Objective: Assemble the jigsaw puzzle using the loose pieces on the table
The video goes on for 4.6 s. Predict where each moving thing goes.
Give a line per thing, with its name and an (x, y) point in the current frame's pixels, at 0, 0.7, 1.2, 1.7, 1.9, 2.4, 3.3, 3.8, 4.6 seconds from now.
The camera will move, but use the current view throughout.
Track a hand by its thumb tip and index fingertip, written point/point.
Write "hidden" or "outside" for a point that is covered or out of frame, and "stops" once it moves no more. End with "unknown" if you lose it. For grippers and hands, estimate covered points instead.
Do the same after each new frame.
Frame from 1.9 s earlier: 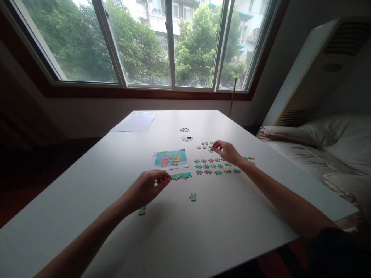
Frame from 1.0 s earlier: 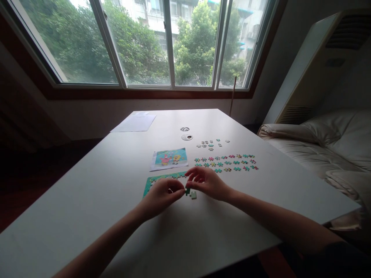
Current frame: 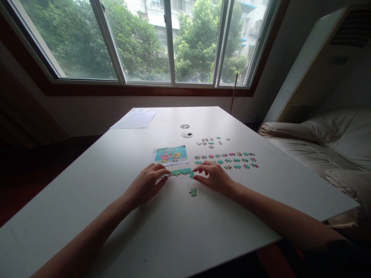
left hand: (169, 177)/(172, 176) (166, 177)/(172, 177) (166, 177)/(172, 176) (156, 177)/(160, 174) (148, 185)/(153, 173) (146, 195)/(152, 178) (148, 191)/(153, 176) (150, 184)/(152, 177) (151, 180)/(152, 175)
right hand: (194, 177)/(193, 173) (193, 178)/(191, 173) (193, 176)/(189, 175) (194, 174)/(190, 171) (193, 175)/(190, 172) (192, 176)/(190, 172) (196, 170)/(193, 166) (220, 138)/(220, 137) (217, 138)/(218, 138)

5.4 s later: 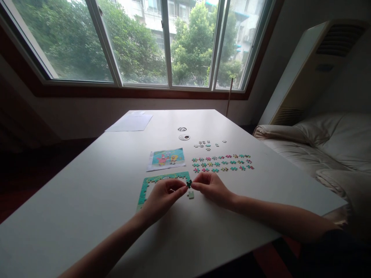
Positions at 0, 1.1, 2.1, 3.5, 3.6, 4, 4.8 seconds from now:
left hand: (189, 187)/(188, 191) (182, 201)/(191, 197) (182, 193)/(189, 187) (183, 193)/(189, 188) (183, 193)/(188, 188) (183, 192)/(190, 189) (180, 189)/(185, 180)

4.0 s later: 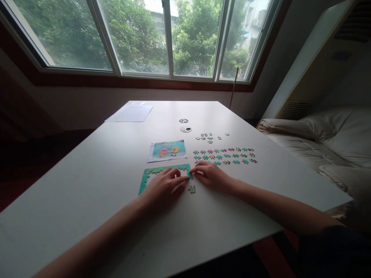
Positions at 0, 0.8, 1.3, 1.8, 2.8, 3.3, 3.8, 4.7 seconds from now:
left hand: (183, 184)/(190, 181) (181, 181)/(186, 172) (180, 181)/(188, 176) (181, 181)/(187, 175) (180, 182)/(187, 177) (168, 178)/(175, 173) (136, 188)/(146, 167) (139, 196)/(148, 170)

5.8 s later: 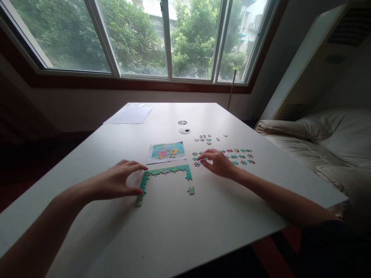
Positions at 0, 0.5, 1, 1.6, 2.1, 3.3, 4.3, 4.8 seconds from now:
teal puzzle edge piece: (209, 140) (209, 140) (209, 136) (191, 177) (188, 171) (191, 184) stops
left hand: (142, 191)/(148, 171) (163, 180)/(166, 177) (177, 185)/(179, 188) (191, 180)/(191, 184) (188, 175)/(187, 179) (179, 185)/(190, 184) (180, 190)/(192, 191) (181, 193)/(194, 193)
right hand: (202, 161)/(198, 160) (211, 139)/(210, 138) (210, 138)/(210, 138) (191, 174)/(188, 173) (192, 175)/(191, 168) (193, 186)/(191, 181) (195, 182)/(189, 182) (193, 183)/(190, 182)

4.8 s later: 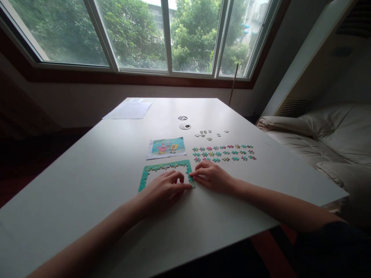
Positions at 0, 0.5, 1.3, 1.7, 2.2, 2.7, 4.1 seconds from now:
left hand: (182, 188)/(194, 188) (182, 189)/(192, 189) (139, 190)/(148, 163) (140, 195)/(151, 167) (140, 194)/(150, 164) (140, 199)/(150, 165) (138, 200)/(149, 166)
right hand: (194, 178)/(190, 178) (190, 181)/(191, 177) (195, 181)/(192, 175) (192, 187)/(191, 182) (197, 174)/(193, 172) (194, 182)/(190, 169) (194, 190)/(190, 170)

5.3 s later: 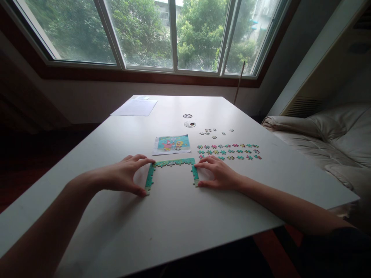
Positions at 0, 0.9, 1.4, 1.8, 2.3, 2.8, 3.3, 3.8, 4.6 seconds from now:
left hand: (144, 193)/(155, 162) (150, 170)/(151, 164) (151, 166)/(149, 165) (152, 170)/(151, 164) (151, 173)/(151, 166) (151, 171)/(153, 162) (141, 187)/(149, 161) stops
right hand: (199, 186)/(194, 167) (202, 179)/(199, 179) (202, 178)/(196, 175) (201, 179)/(196, 173) (199, 184)/(195, 174) (199, 184)/(195, 174) (199, 184)/(196, 174) (199, 184)/(196, 174) (218, 134)/(215, 133)

